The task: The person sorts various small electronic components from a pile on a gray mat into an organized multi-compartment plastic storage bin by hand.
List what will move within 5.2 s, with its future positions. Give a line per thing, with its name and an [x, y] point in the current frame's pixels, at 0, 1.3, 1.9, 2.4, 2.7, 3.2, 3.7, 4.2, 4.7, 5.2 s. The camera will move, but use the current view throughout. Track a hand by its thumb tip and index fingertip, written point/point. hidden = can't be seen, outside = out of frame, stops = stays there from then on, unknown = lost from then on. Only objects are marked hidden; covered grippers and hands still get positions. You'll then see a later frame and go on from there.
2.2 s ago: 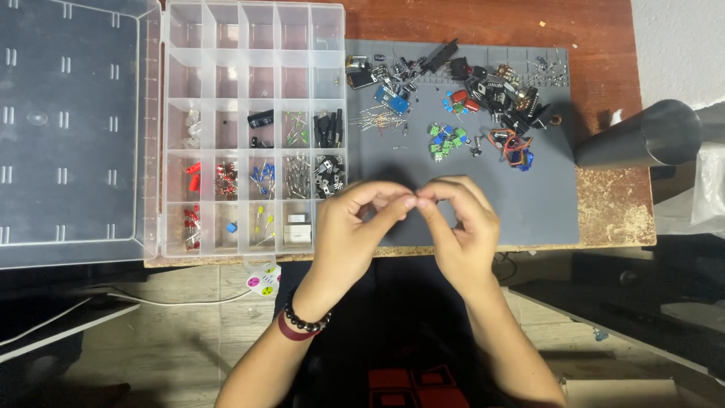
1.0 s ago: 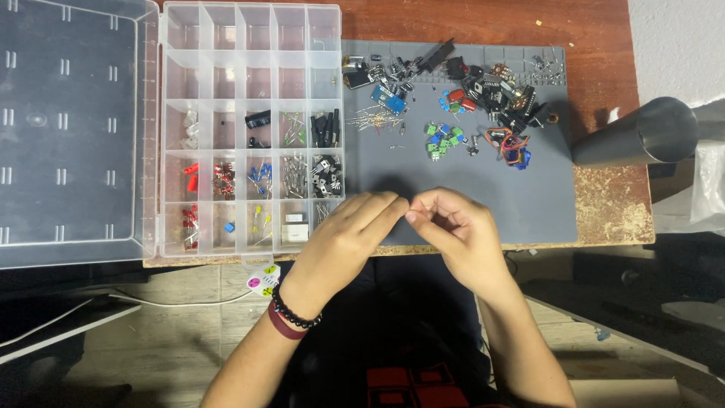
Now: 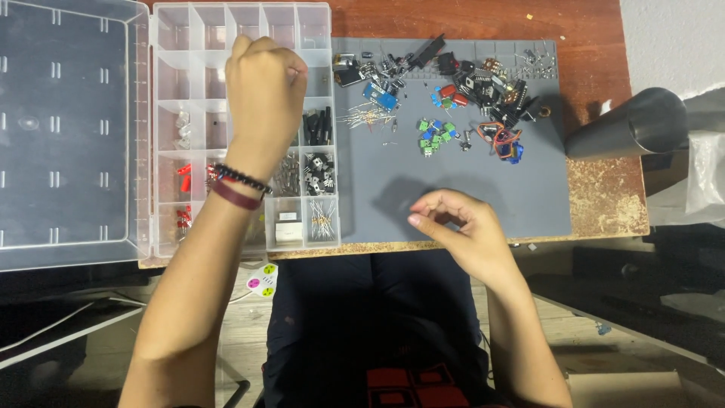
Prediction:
small diode with wire leads: [389, 143] [380, 157] [389, 181] [391, 182] [399, 184] [394, 171] [313, 72] hidden hidden hidden
left hand: [294, 74]/[305, 79] [369, 170]/[371, 154] [385, 183]/[392, 178] [396, 193]/[397, 173] [398, 190]/[402, 184] [390, 170]/[398, 168] [307, 71]/[310, 80] [322, 62]/[310, 67] [357, 142]/[354, 142] [370, 141]/[374, 125]
right hand: [413, 220]/[413, 216] [391, 158]/[392, 159] [399, 182]/[397, 179] [401, 182]/[402, 182] [406, 185]/[407, 188] [395, 173]/[395, 178] [430, 175]/[431, 176] [441, 165]/[443, 162] [392, 134]/[396, 119] [411, 134]/[410, 134]

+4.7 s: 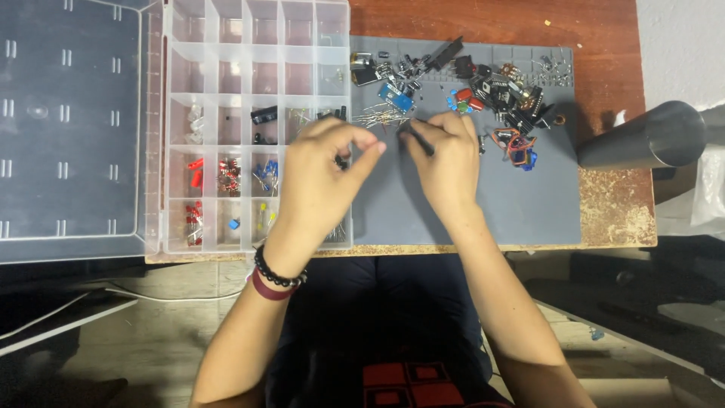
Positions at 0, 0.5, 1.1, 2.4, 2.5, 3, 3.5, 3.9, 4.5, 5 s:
small diode with wire leads: [403, 129] [418, 135] [420, 168] [423, 176] [424, 175] [424, 174] [417, 170] hidden hidden hidden
left hand: [378, 147]/[374, 147] [390, 146]/[395, 130] [412, 166]/[414, 164] [416, 174]/[421, 168] [412, 172]/[417, 169] [414, 175]/[419, 170] [401, 172]/[406, 171] [312, 79]/[321, 86] [338, 84]/[332, 89] [420, 208]/[420, 205]
right hand: [408, 138]/[413, 124] [429, 140]/[428, 140] [430, 172]/[419, 170] [431, 170]/[413, 188] [435, 170]/[413, 184] [434, 171]/[426, 168] [422, 178]/[428, 162] [451, 188]/[451, 176] [471, 173]/[466, 173] [446, 135]/[440, 116]

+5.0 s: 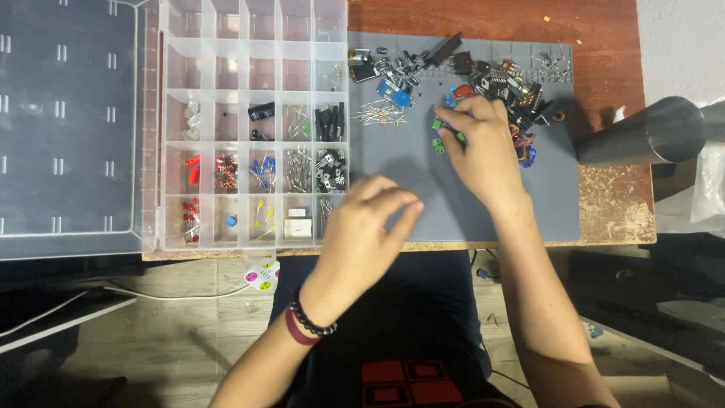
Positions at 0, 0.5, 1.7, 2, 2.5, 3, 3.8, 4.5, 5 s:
small diode with wire leads: hidden [440, 126] [431, 177] [421, 174] [423, 172] [415, 173] [419, 175] [411, 178] [347, 120]
left hand: [417, 206]/[418, 203] [419, 203]/[418, 204] [425, 183]/[431, 178] [416, 179]/[420, 175] [417, 175]/[423, 169] [409, 176]/[410, 169] [412, 180]/[418, 172] [406, 179]/[411, 180] [342, 118]/[344, 126]
right hand: [444, 132]/[438, 113] [446, 132]/[445, 126] [437, 180]/[434, 182] [425, 175]/[424, 172] [430, 171]/[424, 172] [419, 175]/[420, 176] [427, 173]/[416, 181] [418, 174]/[413, 177] [454, 177]/[450, 177]

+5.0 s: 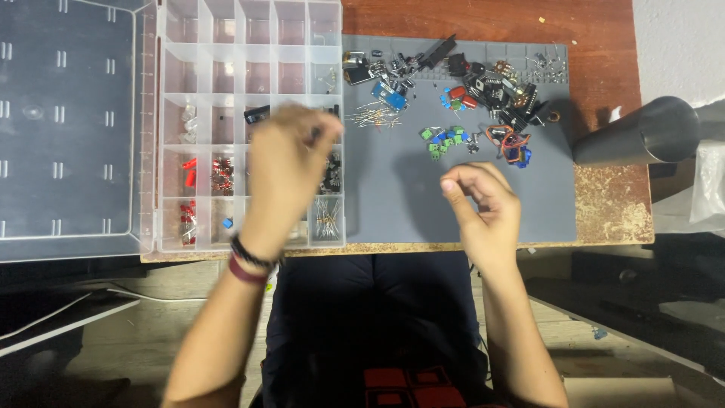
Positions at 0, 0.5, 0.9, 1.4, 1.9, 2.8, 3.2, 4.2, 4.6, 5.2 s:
small diode with wire leads: [341, 125] [327, 75] hidden hidden hidden hidden hidden hidden hidden hidden
small diode with wire leads: hidden hidden hidden hidden [431, 121] [394, 162] [398, 166] [407, 180] stops
left hand: [335, 123]/[338, 130] [321, 77]/[319, 77] [336, 120]/[341, 119] [371, 173]/[374, 170] [380, 172]/[384, 167] [392, 163]/[396, 153] [396, 166]/[400, 159] [404, 175]/[409, 173] [399, 178]/[408, 171] [397, 182]/[401, 176]
right hand: [448, 180]/[444, 180] [439, 198]/[437, 194] [447, 161]/[448, 158] [435, 129]/[434, 123] [440, 124]/[438, 125] [400, 160]/[397, 160] [402, 165]/[401, 162] [411, 175]/[408, 174] [413, 176]/[412, 179] [408, 178]/[403, 177]

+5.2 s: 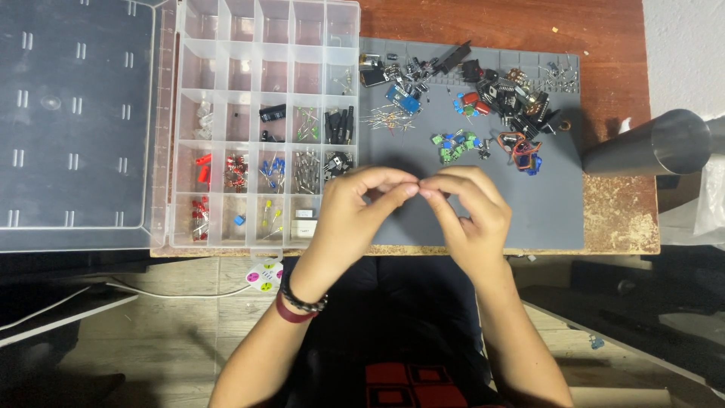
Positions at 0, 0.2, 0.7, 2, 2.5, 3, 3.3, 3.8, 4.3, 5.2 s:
small diode with wire leads: [419, 186] [424, 189] [418, 200] [342, 76] hidden hidden hidden hidden hidden hidden
small diode with wire leads: hidden hidden hidden hidden hidden [449, 141] [440, 151] [424, 176] [427, 194] [435, 189]
left hand: [413, 188]/[417, 182] [418, 193]/[425, 185] [409, 198]/[418, 190] [335, 78]/[330, 78] [382, 124]/[378, 115] [412, 187]/[410, 179] [420, 174]/[423, 157] [419, 177]/[423, 175] [422, 193]/[426, 188] [427, 194]/[435, 185]
right hand: [425, 184]/[420, 182] [431, 185]/[427, 184] [423, 197]/[419, 200] [450, 204]/[448, 203] [458, 158]/[459, 149] [455, 143]/[455, 142] [447, 154]/[447, 153] [430, 177]/[431, 176] [435, 190]/[432, 189] [439, 187]/[433, 189]

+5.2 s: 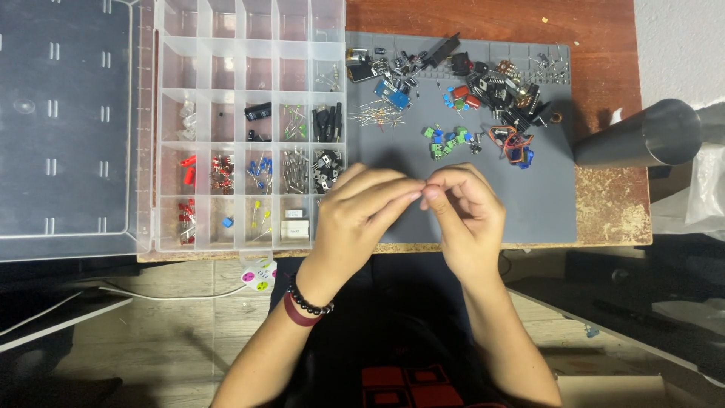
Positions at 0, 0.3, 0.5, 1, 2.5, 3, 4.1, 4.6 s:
small diode with wire leads: hidden hidden hidden hidden hidden [433, 118] [420, 185] [422, 186]
left hand: [416, 192]/[425, 183] [411, 188]/[420, 182] [415, 186]/[419, 179] [418, 187]/[419, 183] [319, 75]/[324, 83] [384, 158]/[383, 154] [413, 186]/[423, 181] [418, 188]/[421, 188]
right hand: [429, 185]/[424, 187] [427, 185]/[420, 190] [424, 189]/[429, 179] [428, 186]/[430, 183] [467, 176]/[467, 180] [441, 127]/[433, 120] [420, 186]/[420, 188] [427, 184]/[427, 182]

